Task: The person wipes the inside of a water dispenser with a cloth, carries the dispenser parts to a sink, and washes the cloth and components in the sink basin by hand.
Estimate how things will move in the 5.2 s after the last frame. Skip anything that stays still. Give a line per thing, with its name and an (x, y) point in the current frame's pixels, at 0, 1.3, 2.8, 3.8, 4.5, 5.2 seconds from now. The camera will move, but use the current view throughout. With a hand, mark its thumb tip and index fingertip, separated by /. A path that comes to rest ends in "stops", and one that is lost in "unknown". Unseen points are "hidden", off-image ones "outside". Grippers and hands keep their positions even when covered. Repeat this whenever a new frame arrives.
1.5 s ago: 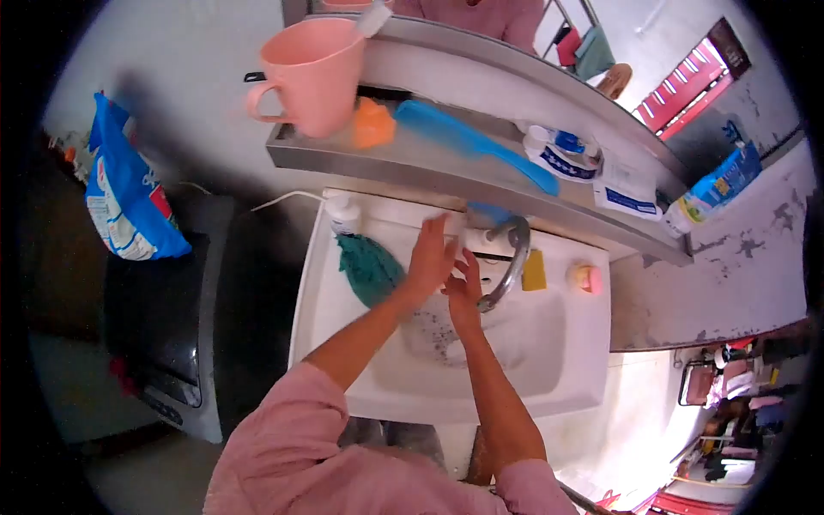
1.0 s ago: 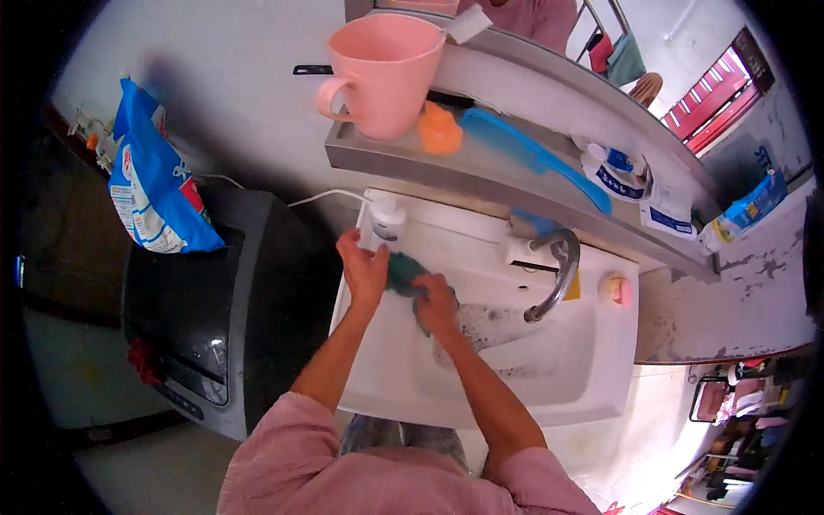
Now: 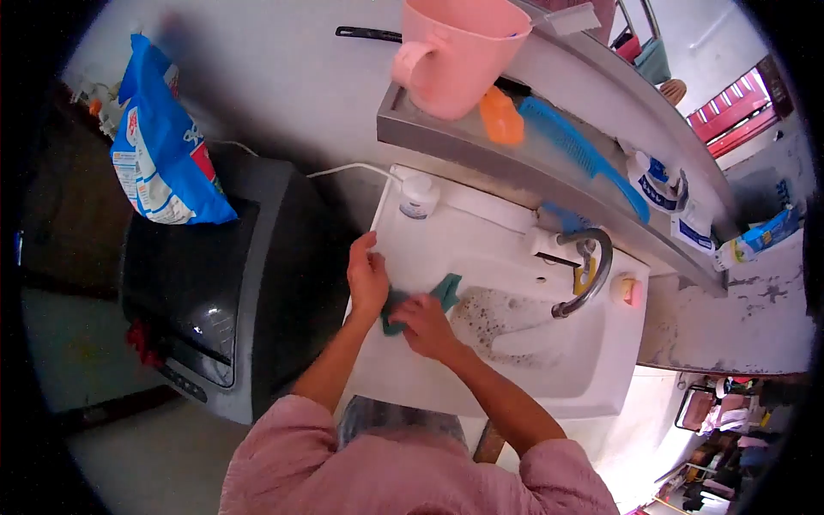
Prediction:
teal cleaning cloth: (418, 304) (517, 337) (559, 350) (559, 352) (546, 359) (404, 339)
left hand: (376, 258)/(373, 236) (485, 330)/(490, 314) (563, 367)/(572, 347) (575, 346)/(561, 347) (566, 336)/(564, 345) (429, 373)/(426, 360)
right hand: (410, 329)/(395, 321) (544, 330)/(545, 327) (565, 328)/(550, 332) (587, 331)/(579, 336) (572, 356)/(577, 351) (523, 357)/(526, 332)

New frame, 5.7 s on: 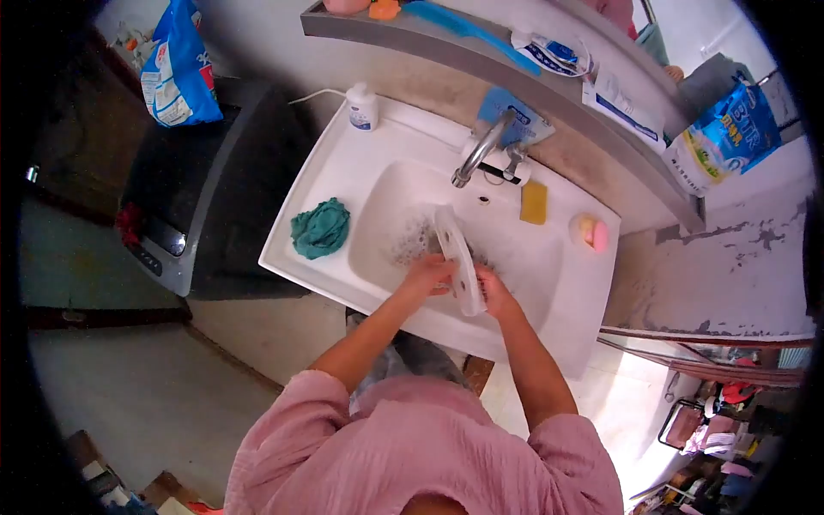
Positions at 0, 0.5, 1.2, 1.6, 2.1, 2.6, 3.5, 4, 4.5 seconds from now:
teal cleaning cloth: (321, 228) (321, 228) (321, 228) (321, 228) (321, 228) (321, 228) (472, 263) (441, 212) (436, 228)
white plastic drip tray: (460, 261) (458, 251) (466, 260) (463, 263) (484, 268) (464, 263) (467, 245) (458, 264) (461, 257)
white drip tray grille: (457, 261) (456, 251) (462, 261) (458, 264) (413, 249) hidden hidden hidden hidden
left hand: (452, 264)/(450, 262) (469, 265)/(440, 240) (462, 257)/(454, 240) (468, 261)/(448, 246) (420, 239)/(419, 234) (403, 244)/(387, 216) (474, 282)/(464, 275) (452, 233)/(446, 213) (437, 235)/(436, 217)
right hand: (469, 263)/(456, 266) (475, 261)/(461, 259) (478, 265)/(464, 264) (472, 262)/(459, 262) (501, 257)/(467, 259) (463, 265)/(458, 261) (490, 238)/(465, 247) (475, 241)/(462, 231) (482, 239)/(457, 235)

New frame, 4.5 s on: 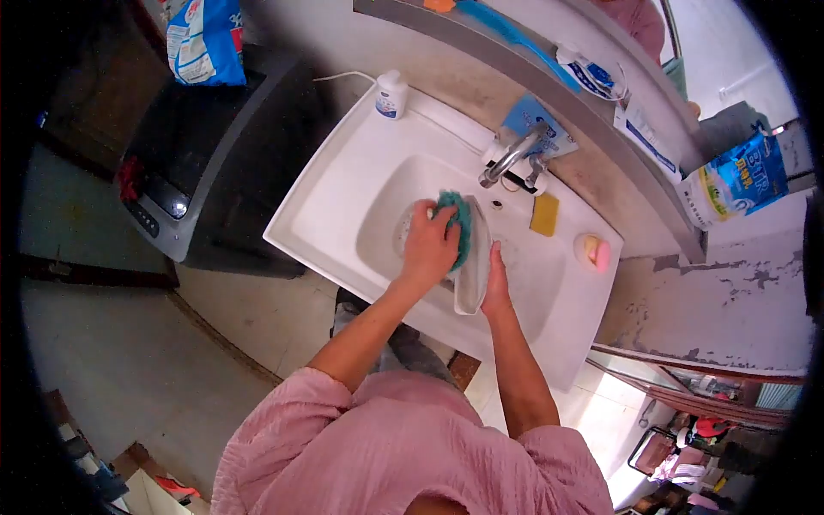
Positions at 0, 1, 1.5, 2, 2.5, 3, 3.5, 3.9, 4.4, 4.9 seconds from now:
teal cleaning cloth: (455, 225) (475, 275) (431, 227) (437, 220) (444, 210) (443, 224) (436, 241) (437, 216) (439, 219) (450, 241)
white plastic drip tray: (471, 257) (472, 265) (486, 270) (465, 278) (472, 279) (459, 269) (482, 273) (480, 281) (480, 273) (475, 268)
left hand: (455, 232)/(455, 214) (466, 270)/(466, 252) (423, 196)/(413, 189) (467, 250)/(460, 222) (453, 233)/(453, 207) (441, 230)/(435, 225) (430, 231)/(435, 238) (453, 244)/(443, 232) (449, 243)/(443, 240) (449, 265)/(451, 258)
right hand: (497, 242)/(471, 235) (497, 256)/(479, 251) (511, 250)/(489, 247) (479, 257)/(470, 246) (493, 255)/(473, 253) (455, 274)/(463, 249) (504, 260)/(488, 256) (497, 266)/(478, 264) (492, 261)/(490, 249) (489, 251)/(477, 247)

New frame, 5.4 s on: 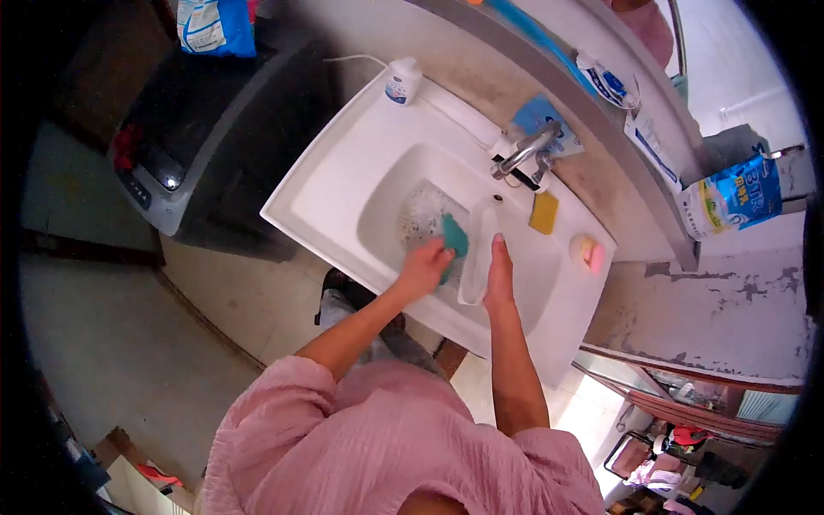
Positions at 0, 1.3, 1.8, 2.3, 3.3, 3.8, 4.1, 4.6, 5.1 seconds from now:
teal cleaning cloth: (452, 242) (452, 272) (446, 270) (447, 261) (460, 250) (441, 234) (427, 221) (437, 251) (457, 249)
white plastic drip tray: (479, 252) (483, 243) (483, 242) (479, 243) (477, 238) (460, 266) (459, 272) (474, 258) (469, 235)
left hand: (451, 260)/(454, 256) (451, 288)/(457, 279) (464, 289)/(465, 285) (462, 283)/(467, 273) (475, 287)/(488, 264) (444, 206)/(443, 204) (454, 234)/(460, 220) (454, 278)/(465, 268) (469, 274)/(481, 262)
right hand: (498, 235)/(483, 233) (502, 236)/(499, 226) (501, 236)/(500, 224) (500, 238)/(493, 228) (491, 255)/(468, 251) (466, 260)/(471, 256) (464, 256)/(471, 251) (495, 240)/(482, 234) (485, 243)/(474, 240)

